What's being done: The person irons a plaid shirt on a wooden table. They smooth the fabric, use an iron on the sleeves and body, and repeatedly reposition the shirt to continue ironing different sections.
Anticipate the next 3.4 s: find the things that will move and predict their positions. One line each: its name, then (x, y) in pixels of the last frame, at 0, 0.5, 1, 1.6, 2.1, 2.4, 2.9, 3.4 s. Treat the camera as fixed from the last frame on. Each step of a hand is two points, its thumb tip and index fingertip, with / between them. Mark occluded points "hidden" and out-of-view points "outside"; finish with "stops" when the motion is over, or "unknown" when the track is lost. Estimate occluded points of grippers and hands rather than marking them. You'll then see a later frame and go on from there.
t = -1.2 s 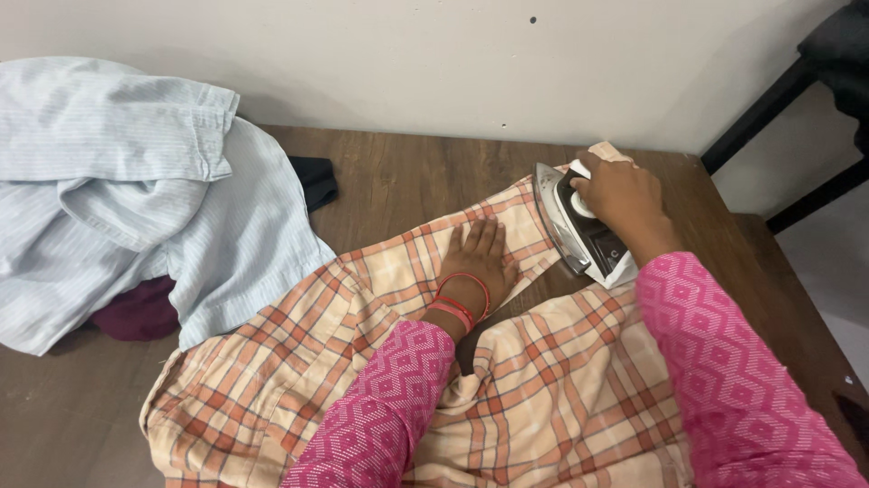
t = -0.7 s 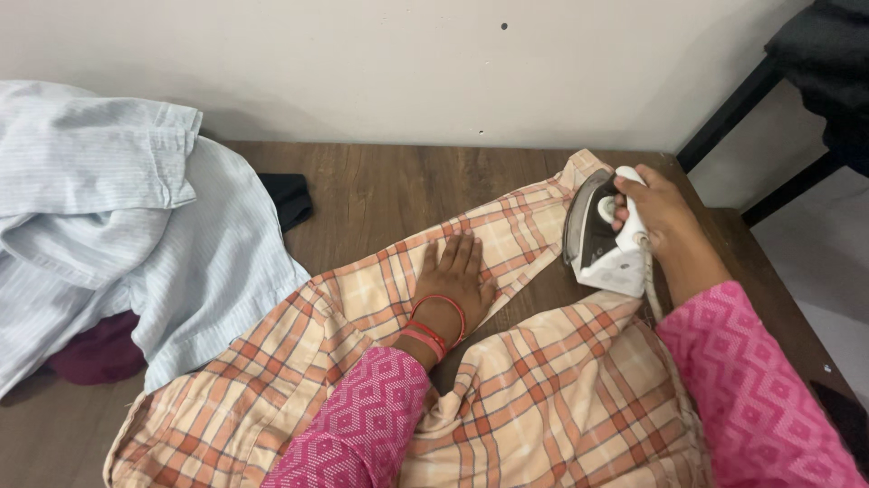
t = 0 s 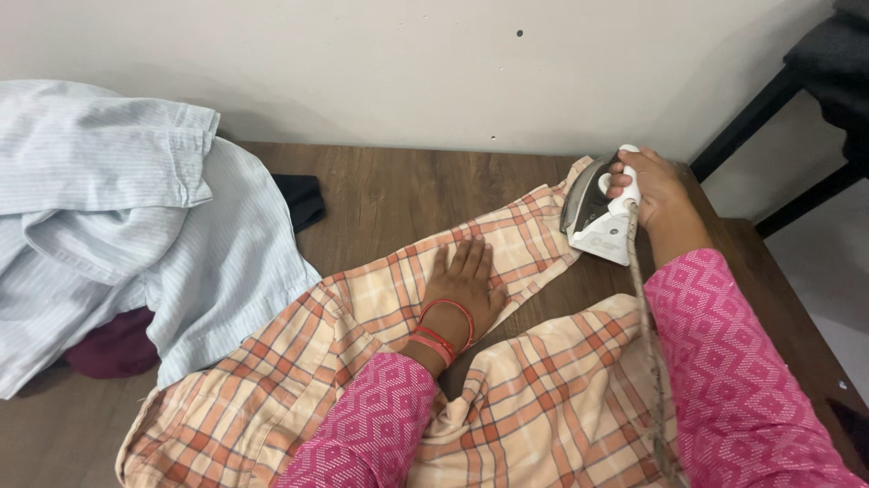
black and white clothes iron: (602, 207) (619, 214) (542, 238) (521, 248) (651, 282) (773, 293) (808, 298) (808, 298)
orange and cream plaid shirt: (434, 393) (437, 388) (403, 399) (394, 394) (411, 382) (428, 386) (433, 368) (423, 350)
left hand: (500, 286)/(485, 246) (498, 280)/(483, 239) (466, 283)/(452, 243) (427, 268)/(418, 229) (378, 239)/(364, 206) (433, 290)/(426, 242) (483, 343)/(483, 294) (451, 350)/(448, 296)
right hand: (624, 151)/(630, 152) (625, 161)/(624, 154) (537, 194)/(537, 175) (502, 215)/(493, 187) (657, 259)/(665, 223) (811, 303)/(835, 282) (820, 345)/outside (547, 326)/(553, 281)

